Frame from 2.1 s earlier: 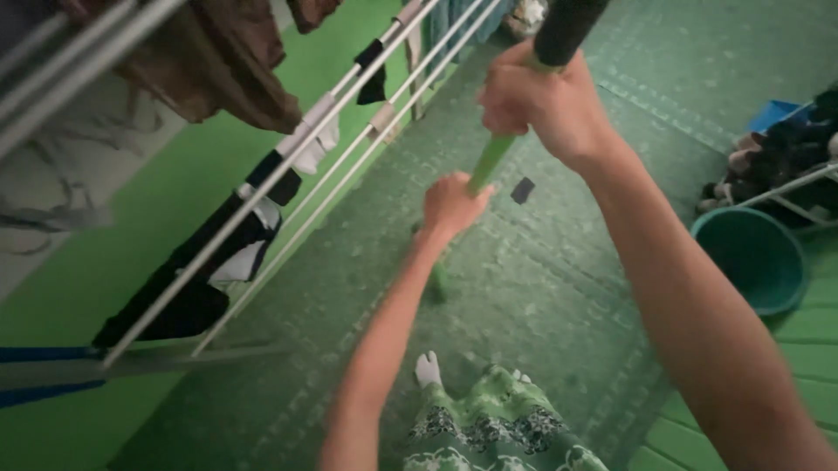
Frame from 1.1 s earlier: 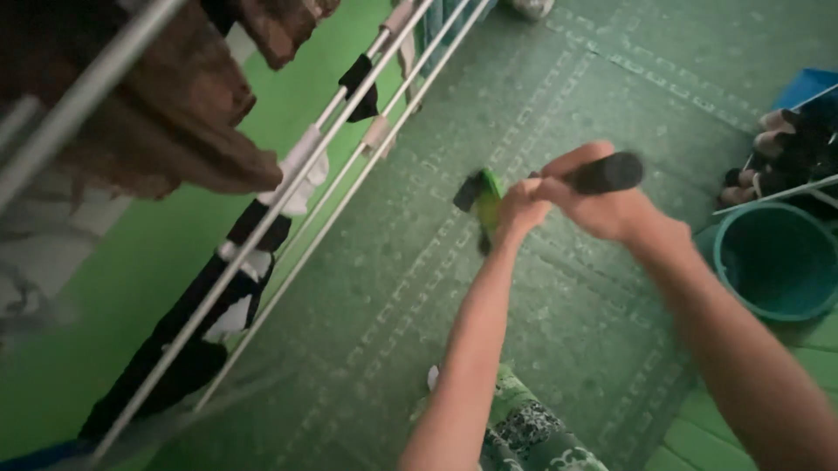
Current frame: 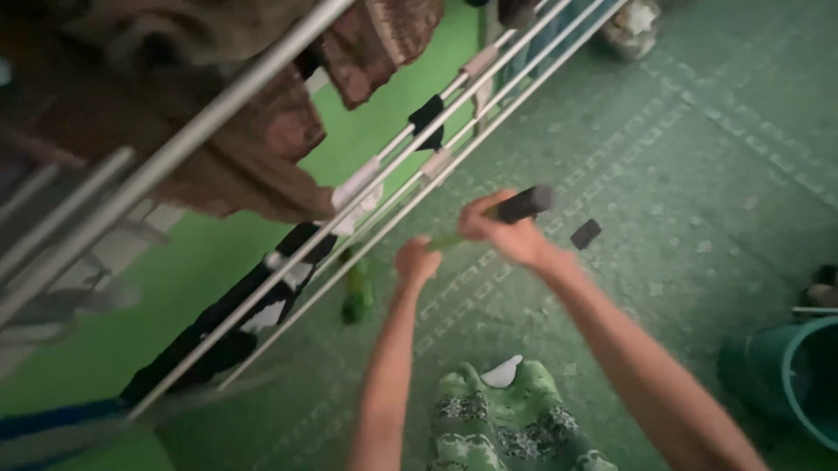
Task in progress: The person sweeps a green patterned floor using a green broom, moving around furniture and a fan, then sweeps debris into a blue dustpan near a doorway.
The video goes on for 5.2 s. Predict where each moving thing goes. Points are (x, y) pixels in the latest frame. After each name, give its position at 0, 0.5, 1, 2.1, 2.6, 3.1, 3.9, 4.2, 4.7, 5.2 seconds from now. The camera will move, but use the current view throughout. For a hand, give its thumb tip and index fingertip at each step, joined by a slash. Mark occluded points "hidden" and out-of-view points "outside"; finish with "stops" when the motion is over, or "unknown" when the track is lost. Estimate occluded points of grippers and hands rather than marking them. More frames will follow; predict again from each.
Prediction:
green broom with black grip: (443, 243) (648, 214) (708, 69) (777, 48) outside outside outside outside outside (708, 411)
left hand: (429, 252)/(434, 256) (644, 214)/(636, 224) (662, 110)/(660, 123) (740, 90)/(731, 91) outside/(834, 158) outside outside outside outside (672, 383)/(668, 388)
right hand: (463, 220)/(465, 239) (694, 205)/(688, 222) outside outside/(811, 3) outside outside outside outside outside outside

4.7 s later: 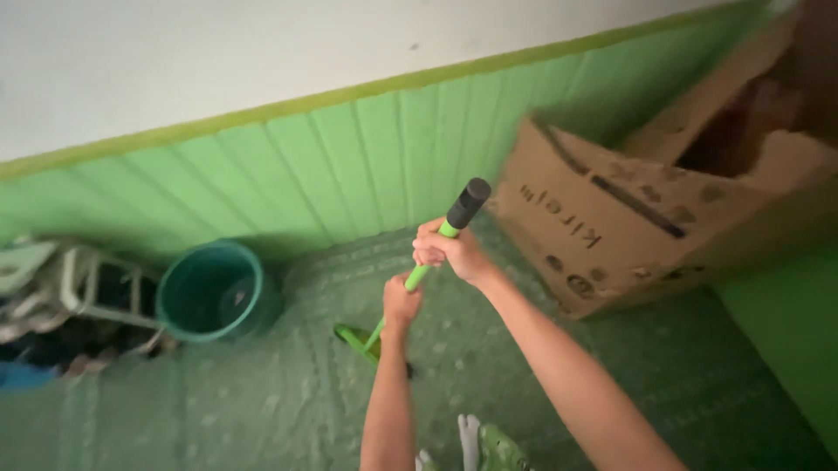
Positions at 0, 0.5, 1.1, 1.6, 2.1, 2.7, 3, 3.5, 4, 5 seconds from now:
green broom with black grip: (414, 280) (312, 384) (481, 165) (428, 149) (307, 179) (128, 306) (54, 396) outside outside outside
left hand: (416, 286)/(420, 287) (318, 388)/(323, 380) (502, 182)/(492, 194) (445, 158)/(436, 173) (332, 188)/(328, 199) (189, 303)/(191, 312) (112, 392)/(113, 377) (6, 356)/(3, 365) outside outside
right hand: (411, 243)/(438, 257) (328, 363)/(338, 370) (464, 90)/(479, 106) (399, 97)/(424, 106) (259, 132)/(286, 135) outside/(40, 278) outside outside outside outside

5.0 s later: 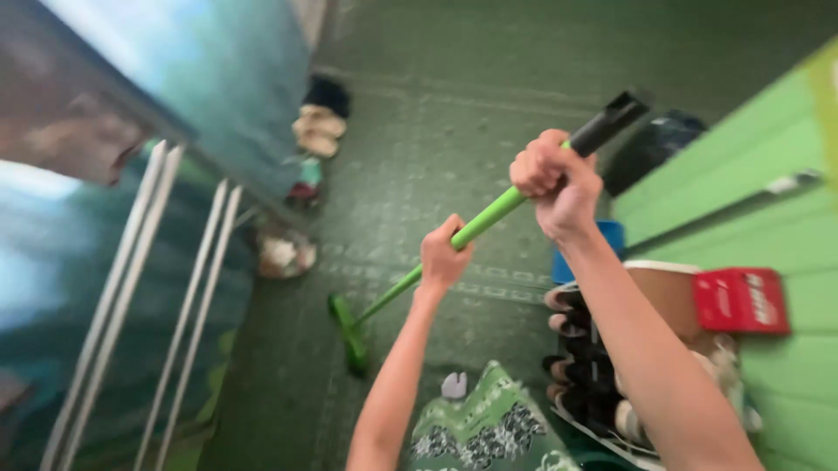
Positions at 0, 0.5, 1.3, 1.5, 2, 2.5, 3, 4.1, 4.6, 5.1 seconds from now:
green broom with black grip: (465, 235) (345, 287) (495, 69) outside (396, 16) outside outside outside outside outside
left hand: (471, 239)/(461, 238) (358, 297)/(355, 294) (503, 72)/(508, 87) (487, 27)/(482, 43) (400, 64)/(394, 73) (458, 2)/outside outside outside outside outside
right hand: (540, 146)/(558, 173) (338, 243)/(345, 249) (478, 73)/(485, 62) outside outside outside outside outside outside outside

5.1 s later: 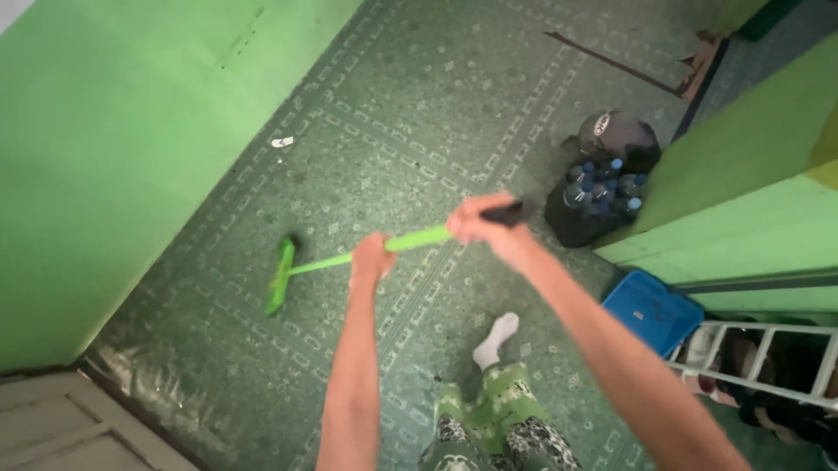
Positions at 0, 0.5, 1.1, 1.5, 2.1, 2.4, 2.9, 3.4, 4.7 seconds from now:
green broom with black grip: (397, 243) (622, 80) (443, 67) (313, 66) outside outside outside outside outside
left hand: (389, 250)/(393, 248) (623, 105)/(611, 121) (441, 109)/(442, 106) (321, 103)/(322, 106) outside (247, 27)/(245, 34) outside outside outside
right hand: (451, 228)/(460, 236) outside outside outside outside outside outside outside outside

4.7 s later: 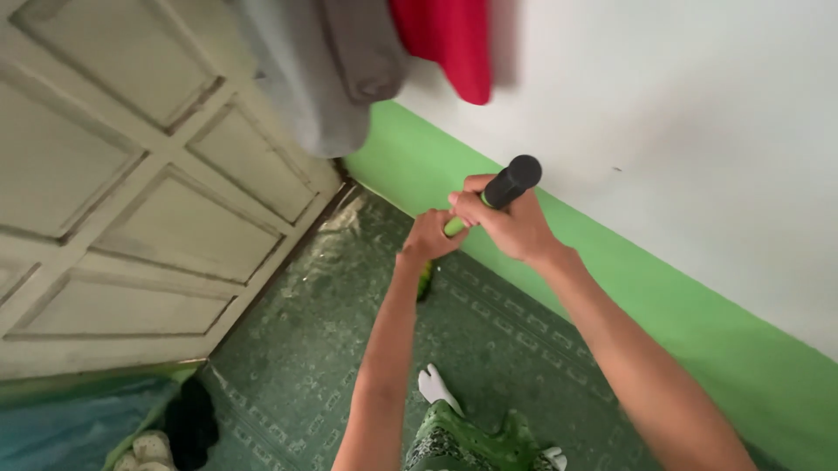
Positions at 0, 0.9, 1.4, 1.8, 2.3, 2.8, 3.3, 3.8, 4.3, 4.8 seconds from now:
green broom with black grip: (454, 226) (228, 326) (273, 213) (221, 348) (268, 393) (282, 213) (335, 150) (336, 166) (294, 190) outside
left hand: (473, 230)/(456, 233) (258, 325)/(254, 314) (305, 218)/(299, 211) (254, 351)/(255, 354) (294, 394)/(297, 400) (312, 221)/(308, 227) (365, 160)/(363, 159) (364, 174)/(362, 172) (327, 191)/(326, 184) (163, 431)/(164, 441)
right hand: (454, 202)/(477, 228) (201, 315)/(213, 326) (218, 171)/(219, 176) (159, 289)/(179, 295) (224, 370)/(225, 377) (231, 169)/(255, 173) (305, 66)/(337, 99) (281, 106)/(313, 141) (228, 131)/(264, 162) outside

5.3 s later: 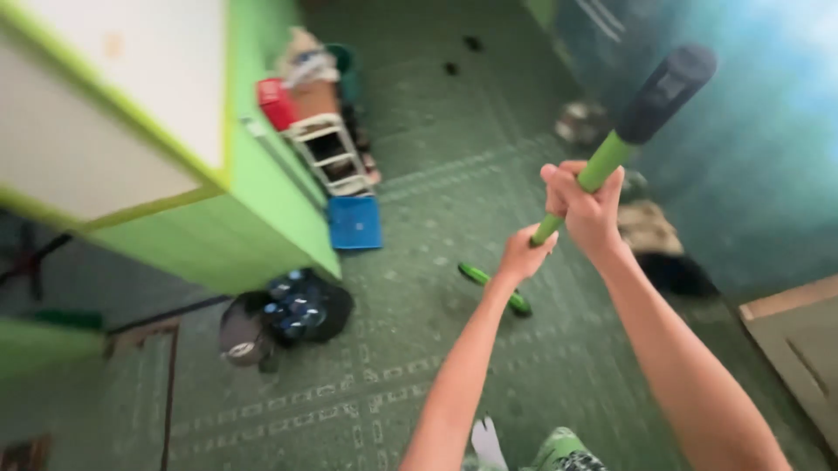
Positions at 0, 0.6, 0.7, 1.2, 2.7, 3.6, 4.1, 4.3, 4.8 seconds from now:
green broom with black grip: (543, 232) (376, 111) (362, 97) (301, 36) (405, 47) (735, 435) outside outside outside
blue long-handled dustpan: (354, 222) (354, 222) (354, 222) (357, 218) (382, 217) (567, 303) (639, 397) (662, 420) outside
left hand: (558, 239)/(549, 248) (400, 128)/(399, 129) (384, 109)/(385, 118) (304, 143)/(280, 144) (352, 101)/(345, 114) (625, 207)/(608, 213) (815, 366)/(775, 355) outside outside
right hand: (546, 166)/(565, 210) (344, 36)/(359, 52) (328, 32)/(347, 55) (282, 7)/(297, 25) (411, 17)/(404, 42) (814, 427)/(755, 432) outside outside outside

